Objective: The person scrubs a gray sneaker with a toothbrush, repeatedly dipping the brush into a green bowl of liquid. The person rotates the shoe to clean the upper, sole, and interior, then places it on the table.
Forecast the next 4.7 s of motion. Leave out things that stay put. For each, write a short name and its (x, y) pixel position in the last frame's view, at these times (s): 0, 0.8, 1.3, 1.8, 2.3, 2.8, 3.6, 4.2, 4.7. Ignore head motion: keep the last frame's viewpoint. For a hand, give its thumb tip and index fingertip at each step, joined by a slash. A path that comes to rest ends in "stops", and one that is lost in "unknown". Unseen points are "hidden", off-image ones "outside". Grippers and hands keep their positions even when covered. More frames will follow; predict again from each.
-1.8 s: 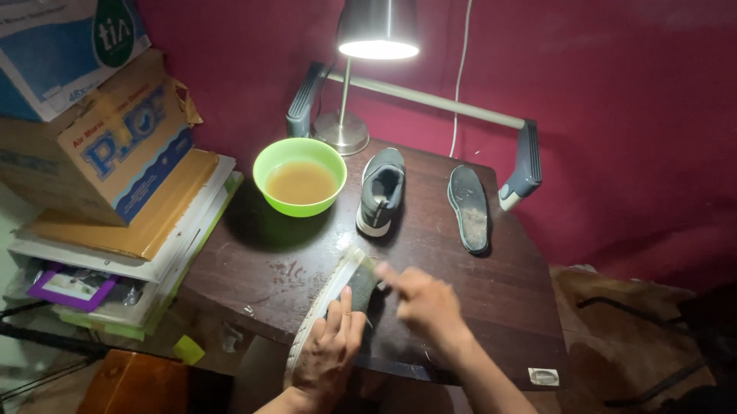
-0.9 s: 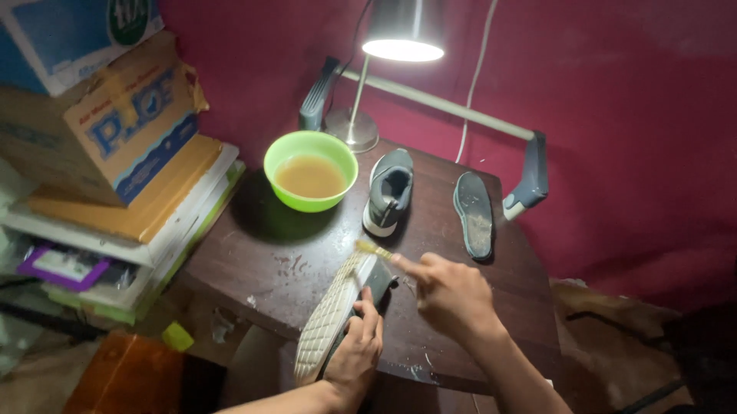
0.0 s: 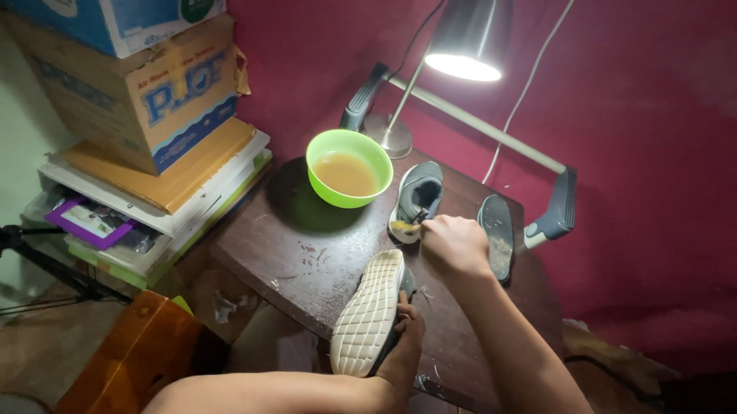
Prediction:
gray sneaker with white sole: (372, 313) (373, 317) (361, 310) (358, 285) (349, 258) (342, 272) (342, 272) (337, 275) (342, 281)
yellow toothbrush: (415, 228) (387, 244) (416, 252) (440, 283) (458, 312) (459, 326) (483, 332) (415, 253) (375, 284)
left hand: (392, 326)/(399, 298) (385, 326)/(400, 303) (393, 332)/(394, 304) (366, 313)/(367, 312) (369, 279)/(370, 251) (459, 292)/(461, 290) (428, 276)/(397, 275) (332, 263)/(322, 243) (345, 272)/(327, 242)
right hand: (440, 240)/(436, 255) (402, 246)/(405, 262) (457, 299)/(422, 253) (452, 317)/(446, 288) (463, 350)/(465, 321) (461, 367)/(463, 335) (482, 373)/(487, 342) (427, 307)/(422, 267) (393, 334)/(385, 293)

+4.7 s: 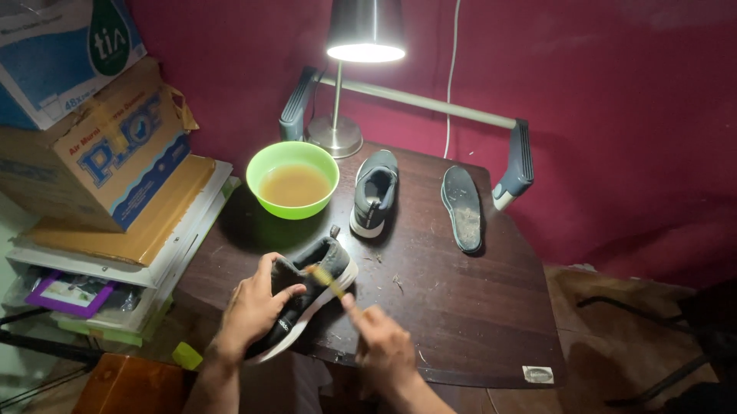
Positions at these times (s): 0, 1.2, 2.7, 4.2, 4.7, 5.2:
gray sneaker with white sole: (302, 297) (301, 303) (280, 296) (280, 306) (289, 309) (293, 310)
yellow toothbrush: (336, 290) (341, 298) (419, 312) (347, 277) (350, 286) (357, 290)
left hand: (303, 287)/(280, 261) (316, 299)/(288, 273) (400, 267)/(409, 274) (270, 298)/(250, 296) (287, 307)/(270, 297) (288, 309)/(272, 302)
right hand: (367, 335)/(346, 297) (378, 345)/(354, 307) (426, 348)/(426, 315) (379, 342)/(357, 289) (369, 342)/(355, 296) (374, 328)/(362, 291)

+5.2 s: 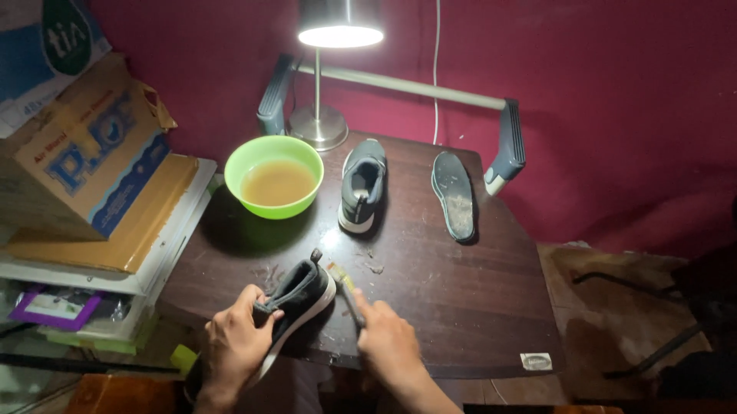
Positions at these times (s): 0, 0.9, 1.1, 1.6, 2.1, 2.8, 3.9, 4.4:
gray sneaker with white sole: (283, 315) (281, 319) (277, 318) (280, 319) (280, 318) (280, 313) (264, 315) (271, 306)
yellow toothbrush: (349, 290) (315, 308) (317, 294) (305, 310) (320, 307) (338, 308) (431, 285) (316, 292)
left hand: (279, 314)/(261, 309) (284, 316)/(269, 316) (292, 310)/(270, 311) (291, 319)/(264, 307) (295, 315)/(260, 317) (291, 311)/(256, 303) (380, 237)/(364, 242) (269, 299)/(252, 270)
right hand: (369, 328)/(355, 290) (347, 341)/(325, 314) (345, 336)/(323, 296) (335, 359)/(312, 309) (357, 356)/(330, 312) (365, 332)/(351, 315) (446, 329)/(439, 296) (350, 340)/(327, 299)

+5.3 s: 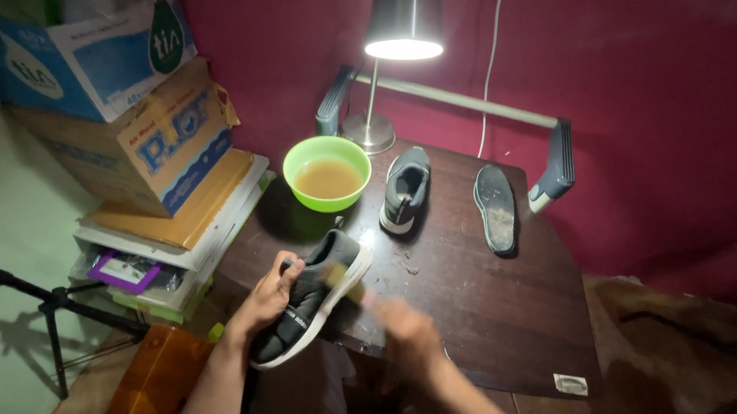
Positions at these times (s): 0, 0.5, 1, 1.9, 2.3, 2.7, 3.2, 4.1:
gray sneaker with white sole: (313, 299) (312, 297) (312, 291) (309, 286) (311, 286) (313, 286) (309, 280) (350, 297)
yellow toothbrush: (355, 291) (362, 280) (393, 272) (366, 301) (372, 286) (386, 268) (381, 283) (406, 258)
left hand: (298, 261)/(297, 272) (297, 255)/(301, 272) (291, 255)/(300, 269) (290, 253)/(295, 270) (291, 254)/(298, 266) (293, 256)/(295, 272) (292, 251)/(295, 264) (328, 302)/(337, 282)
right hand: (390, 321)/(366, 298) (393, 308)/(381, 300) (420, 317)/(401, 281) (401, 334)/(377, 307) (406, 329)/(386, 290) (416, 301)/(391, 278) (410, 341)/(394, 296) (363, 335)/(415, 277)

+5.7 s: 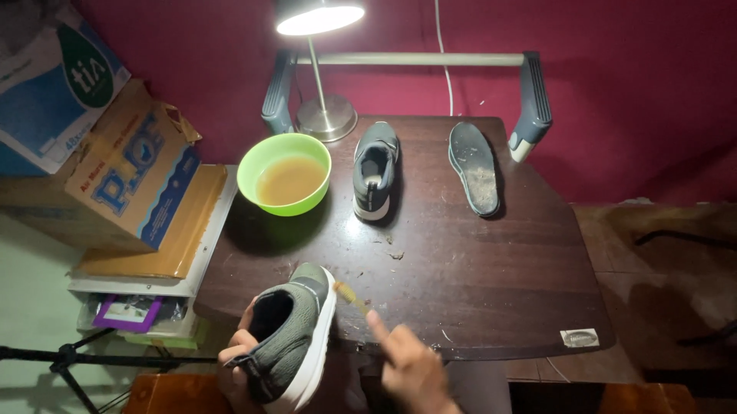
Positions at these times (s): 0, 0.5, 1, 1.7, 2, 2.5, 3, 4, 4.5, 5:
gray sneaker with white sole: (290, 338) (277, 336) (286, 319) (300, 278) (300, 278) (300, 278) (303, 295) (308, 310) (307, 294) (308, 296)
yellow toothbrush: (360, 306) (353, 337) (385, 310) (420, 301) (429, 304) (462, 299) (360, 331) (373, 248) (373, 257) (368, 247)
left hand: (238, 361)/(242, 325) (219, 364)/(233, 360) (252, 365)/(269, 346) (409, 288)/(394, 254) (402, 267)/(405, 269) (368, 269)/(381, 233) (304, 335)/(309, 322) (289, 362)/(280, 360) (293, 365)/(296, 370) (309, 355)/(313, 364)
right hand: (402, 359)/(369, 320) (389, 371)/(360, 346) (404, 342)/(394, 314) (435, 342)/(433, 309) (445, 343)/(442, 312) (473, 339)/(472, 307) (382, 376)/(375, 340) (407, 301)/(377, 264) (403, 307)/(376, 271) (404, 293)/(376, 253)

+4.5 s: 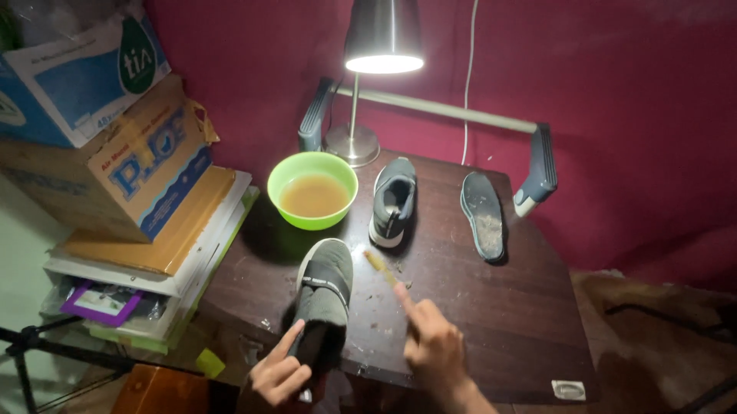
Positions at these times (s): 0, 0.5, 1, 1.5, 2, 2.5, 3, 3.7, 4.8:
gray sneaker with white sole: (322, 301) (324, 303) (313, 338) (310, 320) (312, 333) (320, 338) (318, 342) (324, 339) (304, 335)
yellow toothbrush: (388, 276) (386, 266) (360, 256) (361, 321) (352, 324) (349, 343) (361, 328) (385, 316) (371, 300)
left hand: (306, 367)/(303, 374) (322, 360)/(323, 370) (260, 382)/(273, 384) (290, 330)/(289, 348) (292, 319)/(268, 338) (298, 315)/(290, 323) (296, 313)/(281, 325) (316, 297)/(293, 317) (282, 339)/(278, 312)
right hand: (410, 329)/(390, 290) (414, 315)/(393, 273) (358, 316)/(375, 262) (361, 359)/(372, 354) (405, 335)/(375, 315) (402, 348)/(370, 332) (411, 330)/(382, 317) (399, 334)/(407, 354) (393, 351)/(374, 315)

